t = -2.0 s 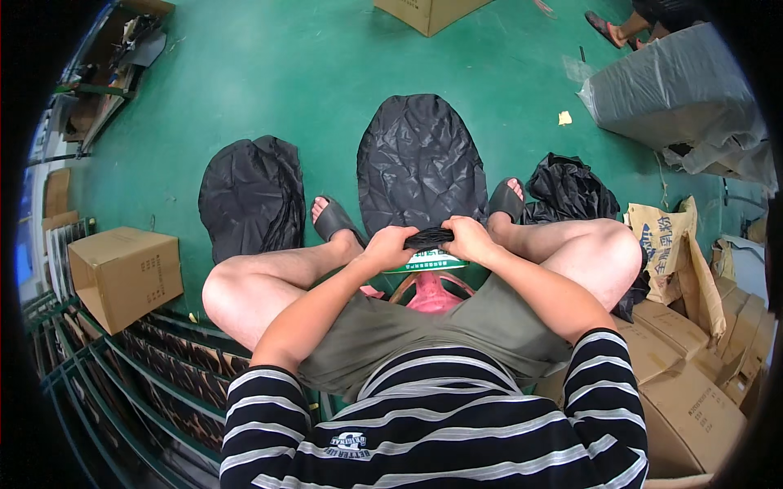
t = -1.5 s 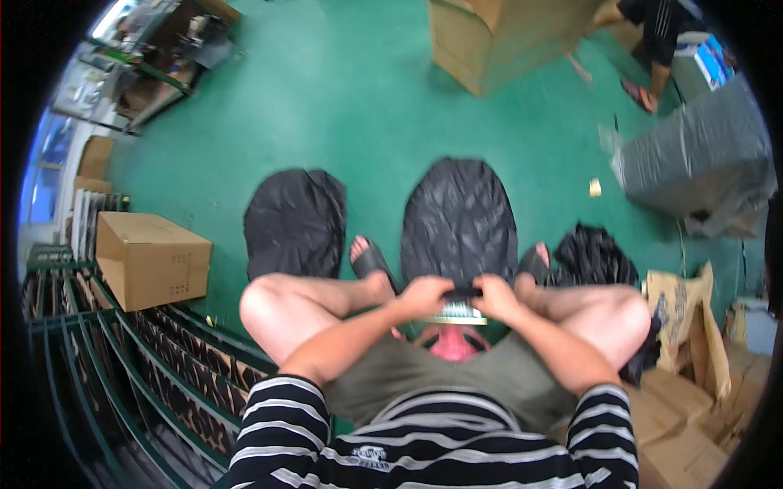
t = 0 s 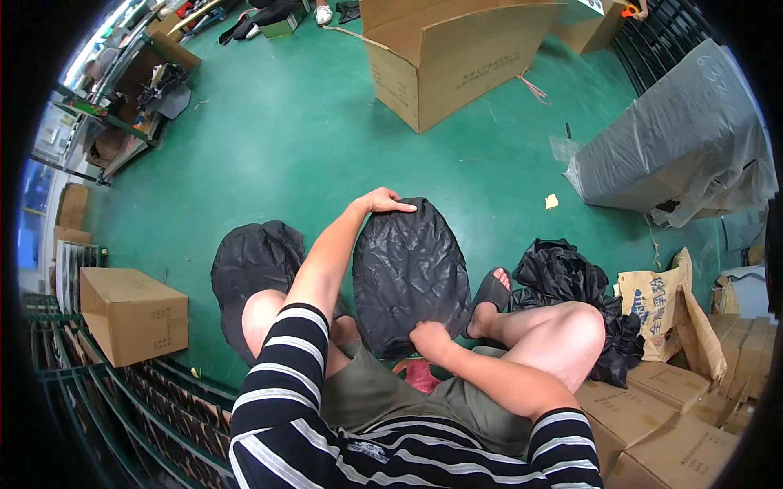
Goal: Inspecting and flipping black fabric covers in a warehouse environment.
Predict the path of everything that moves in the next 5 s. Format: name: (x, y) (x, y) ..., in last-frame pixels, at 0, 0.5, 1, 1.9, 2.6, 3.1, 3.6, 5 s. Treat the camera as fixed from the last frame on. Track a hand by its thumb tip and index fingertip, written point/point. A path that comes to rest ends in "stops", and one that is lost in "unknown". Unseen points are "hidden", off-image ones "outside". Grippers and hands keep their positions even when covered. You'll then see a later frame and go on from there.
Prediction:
stack of black fabric covers: (410, 276) (422, 275) (425, 237) (297, 257) (151, 192) (247, 96) (211, 154) (274, 286)
left hand: (416, 214)/(400, 207) (433, 220)/(410, 206) (403, 193)/(379, 182) (237, 348)/(253, 325) (106, 271)/(113, 254) (94, 159)/(104, 139) (95, 201)/(104, 187) (264, 339)/(271, 332)
right hand: (420, 341)/(422, 340) (427, 339)/(429, 338) (481, 309)/(474, 301) (295, 152)/(259, 149) (168, 86)/(158, 81) (316, 161)/(311, 160) (272, 195)/(264, 228) (457, 214)/(457, 205)

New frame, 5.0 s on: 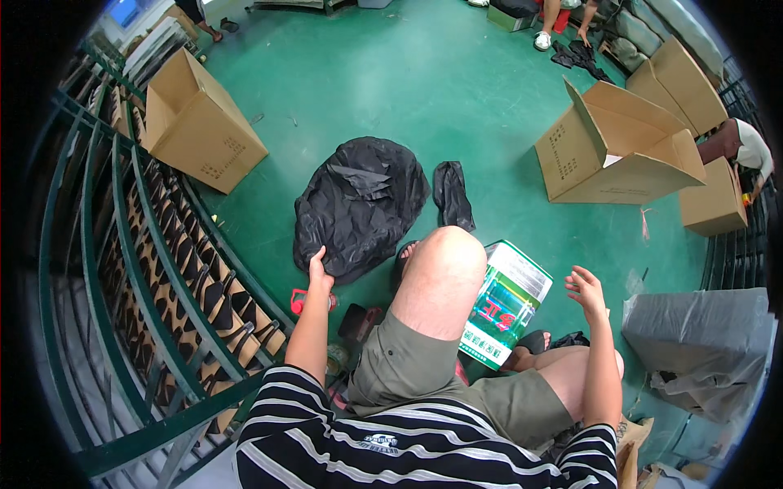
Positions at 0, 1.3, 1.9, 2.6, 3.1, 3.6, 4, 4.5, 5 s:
stack of black fabric covers: (360, 208) (383, 197) (384, 198) (380, 199) (396, 192) stops
black fabric cover: (451, 196) (451, 196) (451, 196) (451, 196) (451, 196) (463, 207) (481, 199) (561, 270) (564, 244)
left hand: (325, 245)/(333, 243) (351, 175)/(358, 158) (346, 171)/(341, 155) (366, 175)/(354, 162) (381, 171)/(364, 151) (445, 228)/(443, 225) (474, 181)/(475, 175) (593, 186)/(602, 186) (534, 192)/(531, 186)
right hand: (575, 275)/(574, 268) (572, 294)/(576, 280) (570, 296)/(574, 282) (569, 303)/(573, 288) (566, 308)/(570, 294) (564, 304)/(568, 289) (567, 307)/(571, 293) (572, 283)/(583, 266) (594, 273)/(592, 280)

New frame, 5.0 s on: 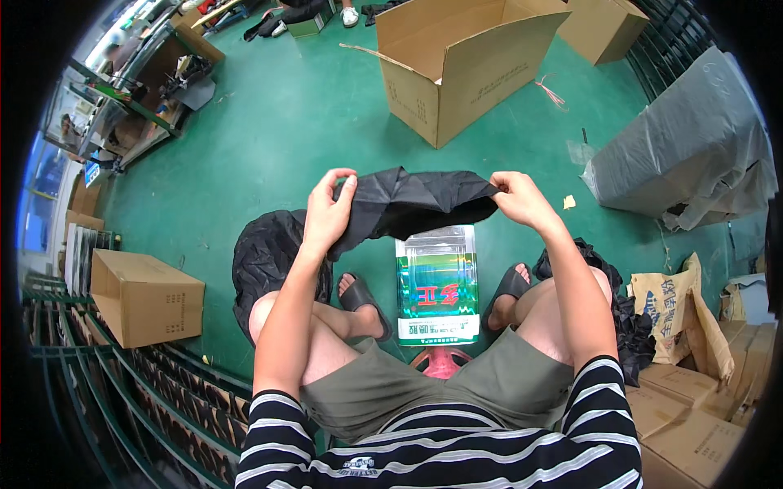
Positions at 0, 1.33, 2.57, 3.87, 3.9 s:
black fabric cover: (414, 202) (414, 217) (447, 325) (435, 277) (436, 276)
left hand: (355, 179)/(353, 175) (404, 172)/(422, 181) (373, 354)/(420, 339) (399, 220)/(401, 224) (399, 220)/(401, 224)
right hand: (488, 193)/(493, 200) (445, 199)/(446, 199) (493, 272)/(506, 271) (476, 224)/(474, 233) (476, 223)/(474, 232)

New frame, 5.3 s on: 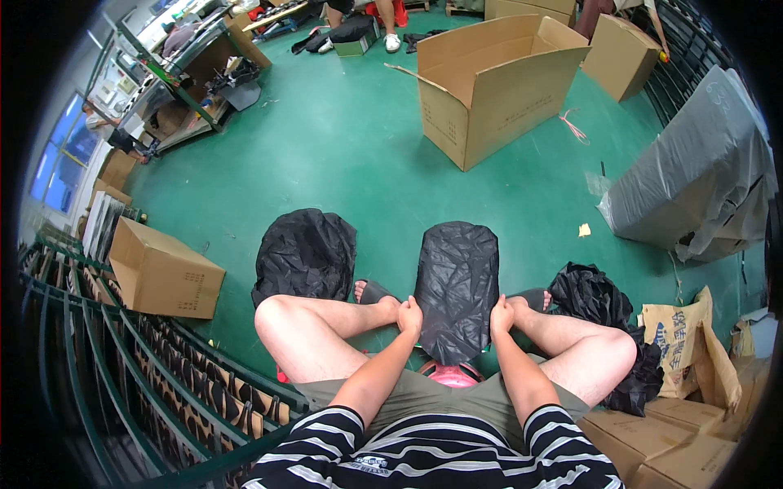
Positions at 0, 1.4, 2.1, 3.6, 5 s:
black fabric cover: (456, 291) (446, 296) (452, 291) (462, 266) (462, 266)
left hand: (410, 297)/(414, 307) (404, 315)/(402, 322) (402, 299)/(397, 300) (461, 312)/(464, 287) (448, 321)/(445, 295)
right hand: (503, 295)/(496, 305) (491, 295)/(485, 310) (493, 296)/(489, 307) (517, 265)/(518, 272) (530, 303)/(542, 299)

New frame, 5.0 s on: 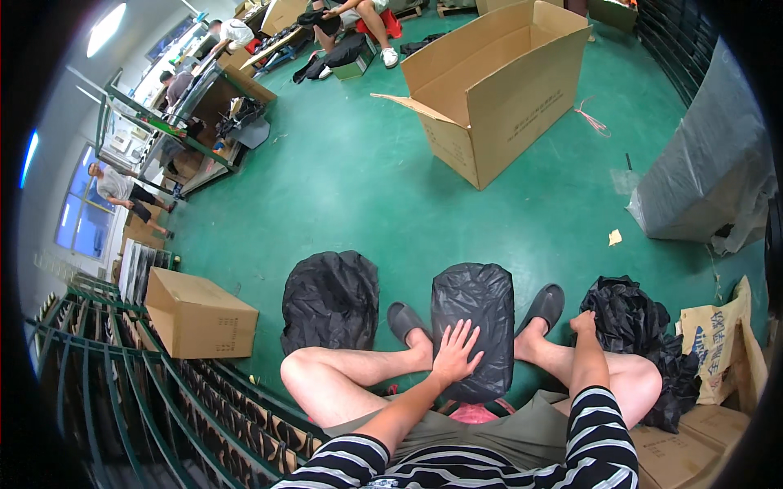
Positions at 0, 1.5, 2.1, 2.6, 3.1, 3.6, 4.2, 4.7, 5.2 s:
black fabric cover: (608, 312) (409, 352) (444, 354) (439, 403) (477, 379) (470, 380) (467, 399) (483, 408) (483, 397)
left hand: (481, 354)/(478, 328) (380, 313)/(421, 307) (450, 367)/(438, 315) (420, 383)/(440, 373) (460, 406)/(477, 365) (459, 373)/(472, 360) (424, 341)/(446, 350) (444, 386)/(457, 377) (408, 401)/(450, 383)
right hand: (575, 319)/(587, 313) (453, 383)/(462, 337) (460, 369)/(467, 364) (473, 361)/(465, 342) (490, 386)/(487, 351) (480, 382)/(479, 372) (523, 389)/(525, 398) (554, 380)/(539, 377) (541, 372)/(524, 377)

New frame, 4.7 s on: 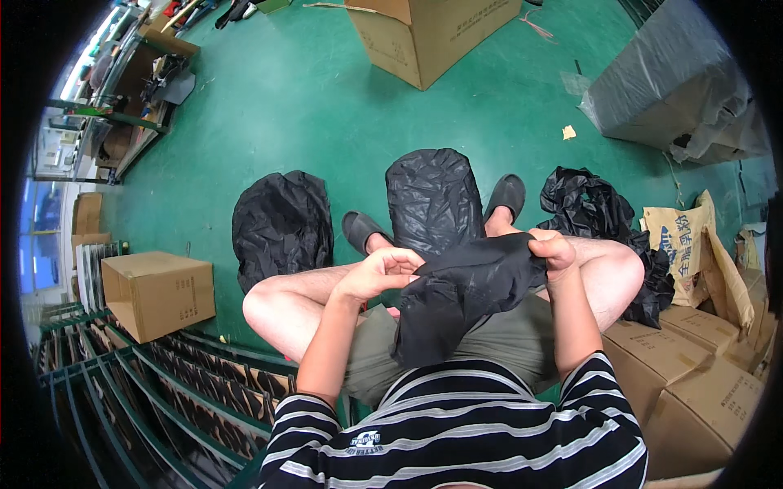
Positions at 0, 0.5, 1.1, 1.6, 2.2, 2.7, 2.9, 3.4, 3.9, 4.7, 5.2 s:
black fabric cover: (462, 293) (461, 279) (440, 308) (446, 311) (456, 316) (433, 296) (460, 277) (490, 258) (472, 302) (451, 325) (445, 269)
left hand: (414, 280)/(424, 267) (381, 296)/(420, 271) (389, 310)/(423, 295) (393, 332)/(424, 314) (404, 317)/(431, 324) (359, 266)/(410, 244) (430, 272)/(466, 249) (471, 320)/(485, 295) (439, 316)/(440, 324) (374, 355)/(380, 354) (394, 250)/(399, 253)
right hand: (531, 248)/(514, 247) (514, 243)/(497, 253) (502, 294)/(507, 301) (497, 275)/(494, 279) (477, 280)/(454, 259) (451, 253)/(463, 252) (485, 206)/(494, 222) (539, 183)/(529, 207) (503, 197)/(454, 227) (529, 326)/(526, 323) (483, 232)/(482, 236)

